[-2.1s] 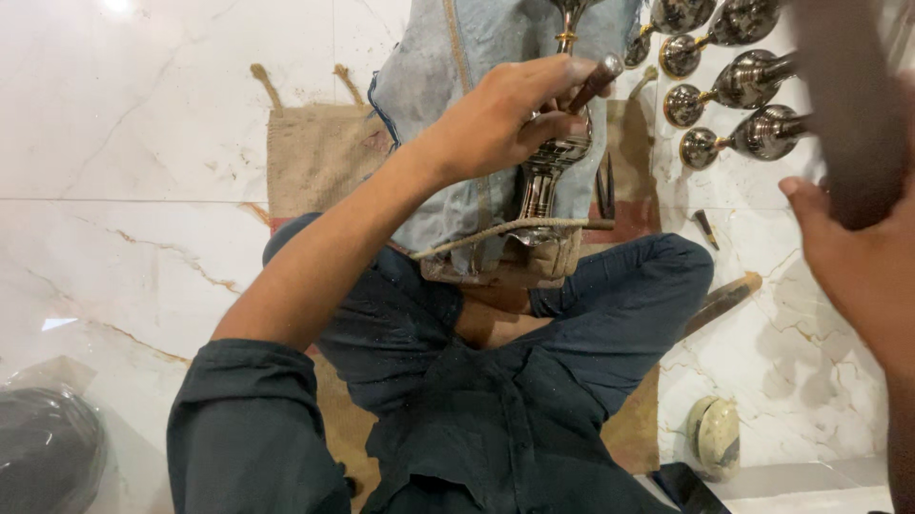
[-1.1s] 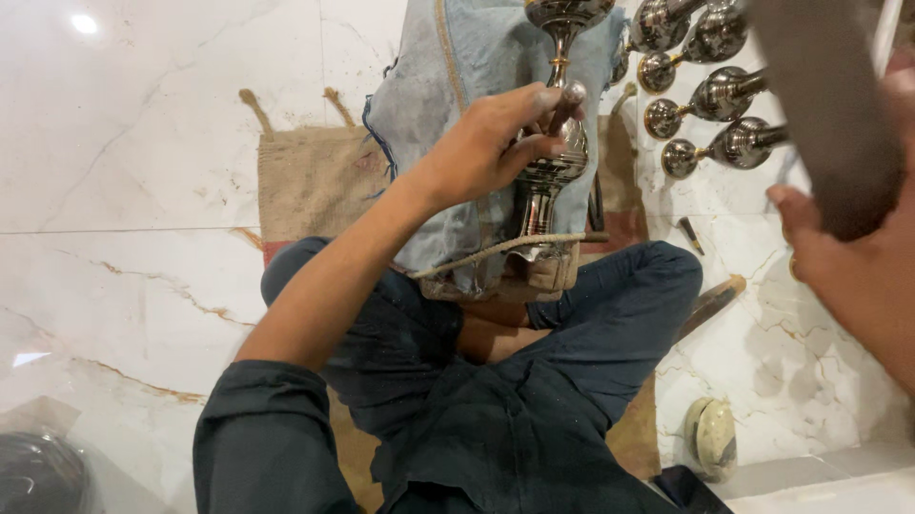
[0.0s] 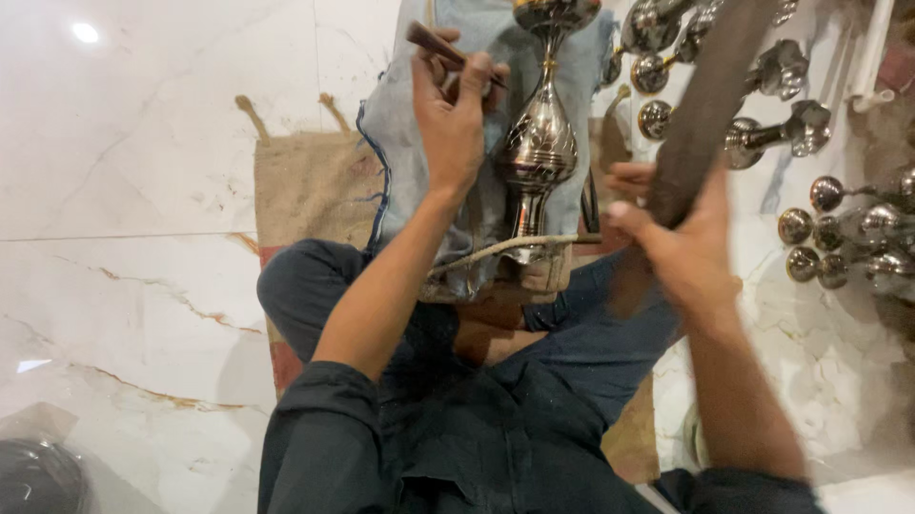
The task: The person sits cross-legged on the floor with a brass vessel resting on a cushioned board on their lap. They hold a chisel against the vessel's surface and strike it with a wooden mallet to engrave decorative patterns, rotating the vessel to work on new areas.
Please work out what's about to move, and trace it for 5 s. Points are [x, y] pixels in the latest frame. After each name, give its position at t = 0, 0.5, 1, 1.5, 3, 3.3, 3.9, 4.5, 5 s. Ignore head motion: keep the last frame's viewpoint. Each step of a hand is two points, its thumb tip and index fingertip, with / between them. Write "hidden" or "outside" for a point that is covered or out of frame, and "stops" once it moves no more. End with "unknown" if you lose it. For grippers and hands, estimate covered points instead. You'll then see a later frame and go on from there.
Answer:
short steel chisel: [452, 53] [537, 24] [558, 119] [552, 128] [566, 110] [571, 125] [565, 101] [566, 131] [571, 117]
long flat dark wooden mallet: [696, 136] [567, 163] [738, 178] [637, 162] [823, 179] [808, 139] [749, 139] [851, 111] [885, 204]
left hand: [477, 52]/[455, 25] [572, 46]/outside [539, 149]/[569, 98] [532, 154]/[564, 111] [551, 143]/[574, 92] [551, 154]/[581, 106] [561, 142]/[581, 96] [564, 161]/[577, 117] [568, 155]/[582, 101]
right hand: [609, 207]/[680, 125] [547, 198]/[572, 139] [622, 213]/[689, 160] [654, 222]/[694, 172] [745, 213]/[790, 186] [724, 208]/[808, 145] [765, 228]/[811, 166] [771, 204]/[804, 162] [800, 187]/[870, 144]

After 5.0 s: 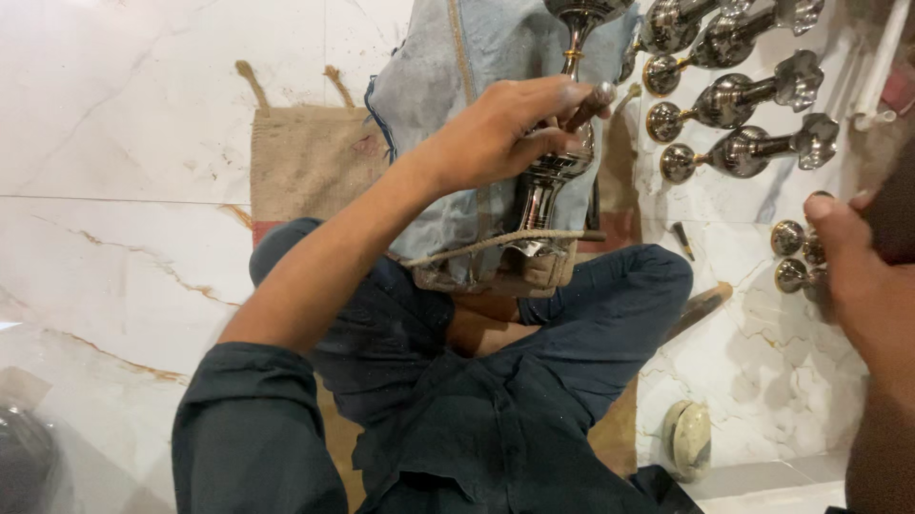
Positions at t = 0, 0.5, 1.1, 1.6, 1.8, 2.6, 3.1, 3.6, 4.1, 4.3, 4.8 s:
short steel chisel: [586, 110] [574, 124] [554, 90] [556, 120] [543, 124] [502, 31] [577, 97] [594, 117] [569, 108] [593, 101] [586, 108]
long flat dark wooden mallet: [889, 221] [883, 105] [766, 116] [814, 65] [776, 65] [634, 171] [730, 222] [685, 161] [823, 143] [833, 242] [759, 121]
left hand: [579, 149]/[599, 94] [570, 156]/[585, 113] [562, 132]/[568, 93] [556, 153]/[562, 121] [556, 156]/[558, 127] [537, 30]/outside [563, 138]/[586, 74] [566, 145]/[613, 93] [565, 139]/[590, 94] [567, 137]/[605, 82] [574, 146]/[606, 90]
right hand: [807, 199]/[881, 161] [817, 202]/outside [834, 220]/[864, 110] [810, 182]/[835, 84] [813, 192]/[833, 104] [579, 199]/[626, 145] [621, 212]/[689, 152] [691, 225]/[783, 159] [732, 231]/[824, 181] [767, 220]/[781, 220] [753, 225]/[816, 165]

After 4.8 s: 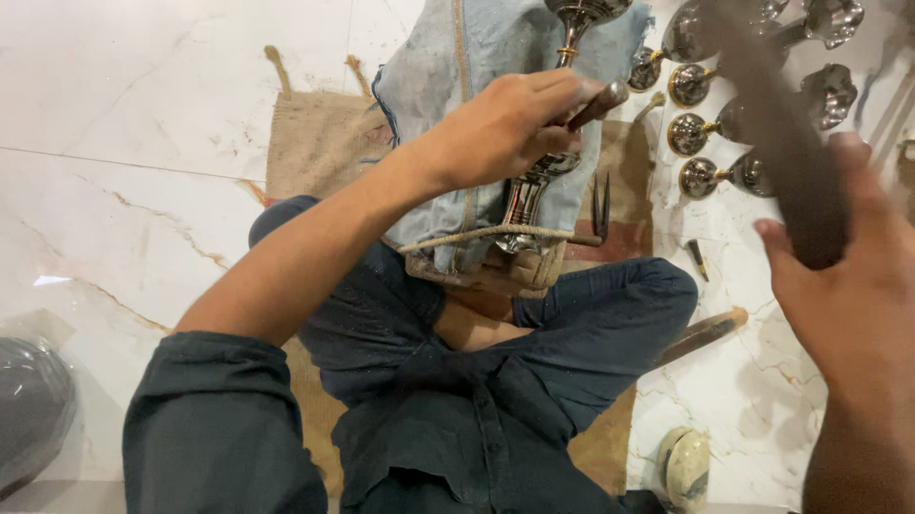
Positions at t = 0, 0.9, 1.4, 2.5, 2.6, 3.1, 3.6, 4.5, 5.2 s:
engraved dark metal vase with gold trim: [548, 146] [548, 146] [548, 146] [548, 146] [548, 146] [548, 146] [548, 146] [548, 146] [530, 130]
short steel chisel: [592, 110] [596, 113] [574, 122] [571, 105] [573, 99] [549, 123] [372, 210] hidden hidden
long flat dark wooden mallet: [779, 136] [827, 144] [736, 167] [714, 131] [786, 94] [687, 172] [597, 341] [556, 361] [556, 361]
beige rope loop: [492, 230] [492, 230] [492, 230] [492, 230] [492, 230] [492, 230] [492, 230] [508, 231] [558, 268]
wooden-handled graver with brass ferrule: hidden hidden hidden hidden hidden hidden hidden [546, 211] [626, 273]
left hand: [578, 148]/[612, 92] [579, 146]/[611, 94] [575, 152]/[582, 109] [579, 138]/[584, 83] [578, 139]/[585, 90] [563, 139]/[560, 107] [394, 215]/[385, 191] [471, 244]/[477, 219] [524, 228]/[489, 207]
right hand: [765, 246]/[836, 186] [798, 246]/[893, 187] [829, 251]/[907, 169] [861, 251]/[882, 148] [849, 231]/[880, 132] [820, 282]/[852, 163] [578, 376]/[627, 342] [524, 241]/[523, 215] [579, 274]/[591, 260]

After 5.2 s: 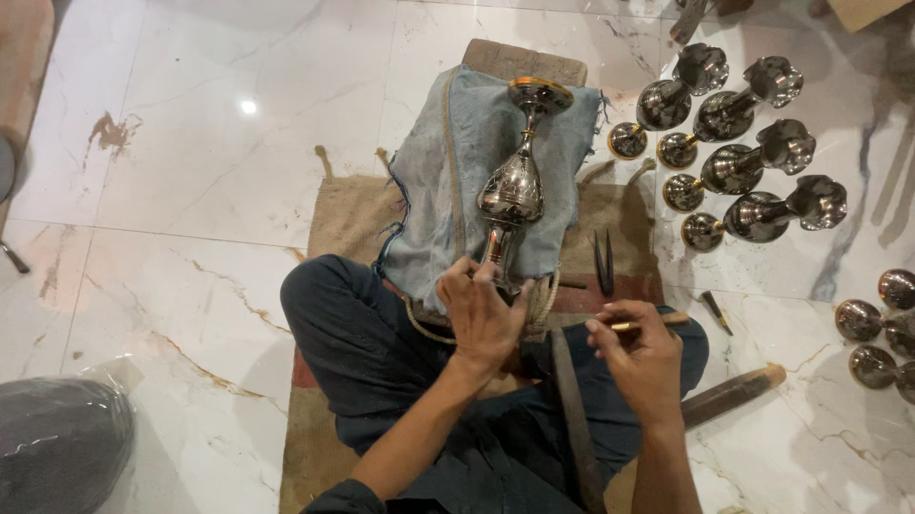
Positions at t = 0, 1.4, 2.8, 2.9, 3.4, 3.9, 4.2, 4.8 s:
engraved dark metal vase with gold trim: [512, 190] [441, 205] [449, 219] [448, 218] [451, 214] [450, 224] stops
wooden-handled graver with brass ferrule: [636, 324] [486, 264] [487, 290] [488, 290] [492, 288] [478, 291] [481, 295] [486, 301]
left hand: [534, 284]/[496, 264] [394, 298]/[407, 272] [426, 316]/[375, 277] [427, 309]/[375, 274] [419, 359]/[394, 270] [404, 346]/[394, 278] [417, 347]/[391, 270] [413, 321]/[383, 284]
right hand: [589, 326]/[600, 312] [442, 266]/[461, 260] [444, 286]/[472, 294] [445, 288]/[473, 294] [444, 287]/[478, 293] [434, 289]/[460, 295] [438, 293]/[464, 302] [441, 294]/[469, 303]

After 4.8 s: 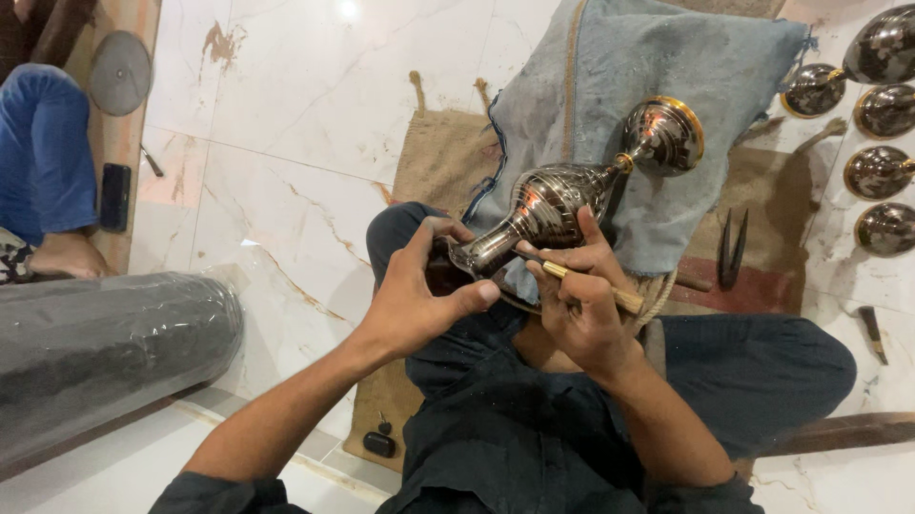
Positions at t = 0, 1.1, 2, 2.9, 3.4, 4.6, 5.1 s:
engraved dark metal vase with gold trim: [560, 203] [561, 208] [657, 163] [653, 197] stops
beige rope loop: [655, 306] [655, 306] [655, 306] [626, 266] [602, 259] [588, 251] [588, 251]
wooden-handled graver with brass ferrule: [579, 281] [578, 293] [648, 334] [730, 264] [713, 311] [675, 289] hidden
left hand: [495, 291]/[468, 241] [419, 233]/[498, 302] [625, 269]/[587, 226] [561, 234]/[584, 212] [547, 224]/[562, 209] [465, 244]/[491, 245] [338, 260]/[348, 240]
right hand: [529, 264]/[560, 281] [531, 273]/[559, 292] [639, 331]/[617, 305] [657, 258]/[676, 246] [662, 281]/[680, 274] [641, 292]/[638, 268] [693, 304]/[707, 272]

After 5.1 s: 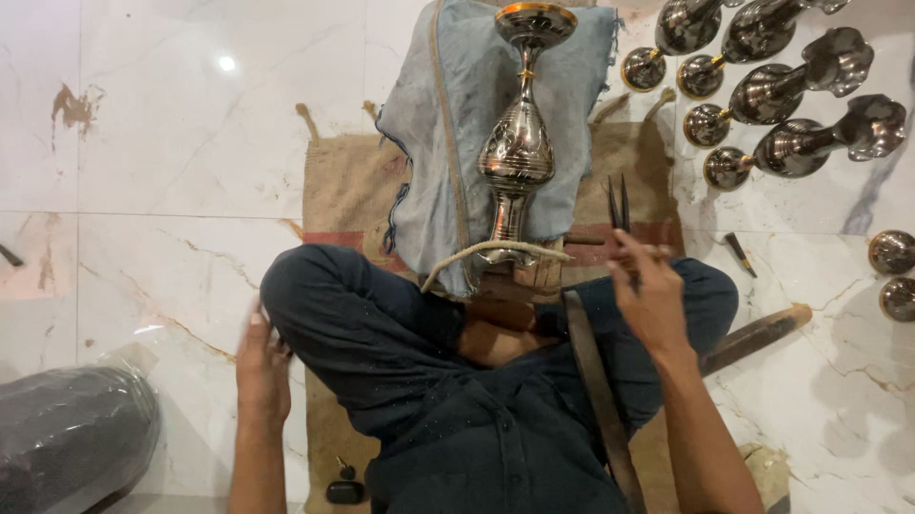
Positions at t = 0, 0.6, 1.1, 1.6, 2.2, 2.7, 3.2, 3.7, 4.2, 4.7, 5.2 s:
short steel chisel: hidden [511, 269] [503, 259] [553, 221] [563, 193] [561, 194] [550, 190] [576, 188] stops
long flat dark wooden mallet: [599, 393] [596, 396] [583, 386] [603, 367] [665, 231] [670, 206] [698, 191] [720, 218] [756, 181] [689, 186] [757, 164]
beige rope loop: [497, 244] [537, 256] [532, 269] [532, 257] stops
left hand: [254, 307]/[263, 285] [518, 271]/[525, 246] [517, 258]/[520, 242] [549, 243]/[566, 201] [536, 212]/[561, 176] [533, 212]/[555, 179] [540, 220]/[556, 175] [561, 216]/[575, 180] [568, 213]/[572, 181] [570, 214]/[593, 173] [579, 218]/[594, 174]
right hand: [602, 269]/[606, 238] [538, 343]/[565, 289] [545, 328]/[559, 296] [605, 402]/[630, 350] [646, 302]/[703, 246] [655, 270]/[689, 206] [672, 263]/[728, 192] [703, 251]/[748, 179] [730, 239]/[755, 168] [760, 251]/[749, 164] [780, 236]/[781, 144]

